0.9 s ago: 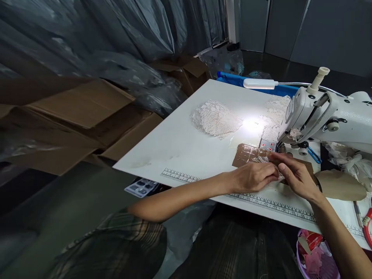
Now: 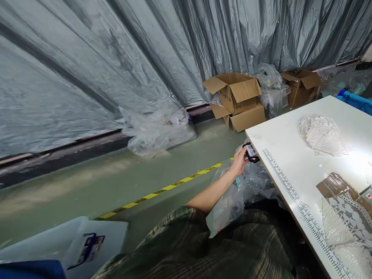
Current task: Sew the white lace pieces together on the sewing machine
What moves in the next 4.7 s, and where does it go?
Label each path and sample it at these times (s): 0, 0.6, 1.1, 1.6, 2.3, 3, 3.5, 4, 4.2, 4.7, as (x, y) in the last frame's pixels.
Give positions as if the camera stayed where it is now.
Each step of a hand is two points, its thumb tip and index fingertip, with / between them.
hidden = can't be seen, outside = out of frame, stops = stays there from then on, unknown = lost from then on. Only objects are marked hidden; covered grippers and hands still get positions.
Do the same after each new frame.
white lace piece: (356, 226) (346, 223) (348, 224) (353, 228) (351, 212) (357, 212) (349, 200) (351, 203) stops

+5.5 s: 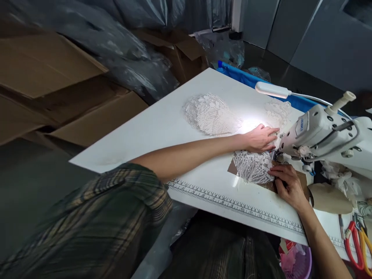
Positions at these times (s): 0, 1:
left hand: (273, 146)/(275, 139) (263, 171)/(261, 174)
right hand: (277, 177)/(265, 173) (275, 184)/(264, 180)

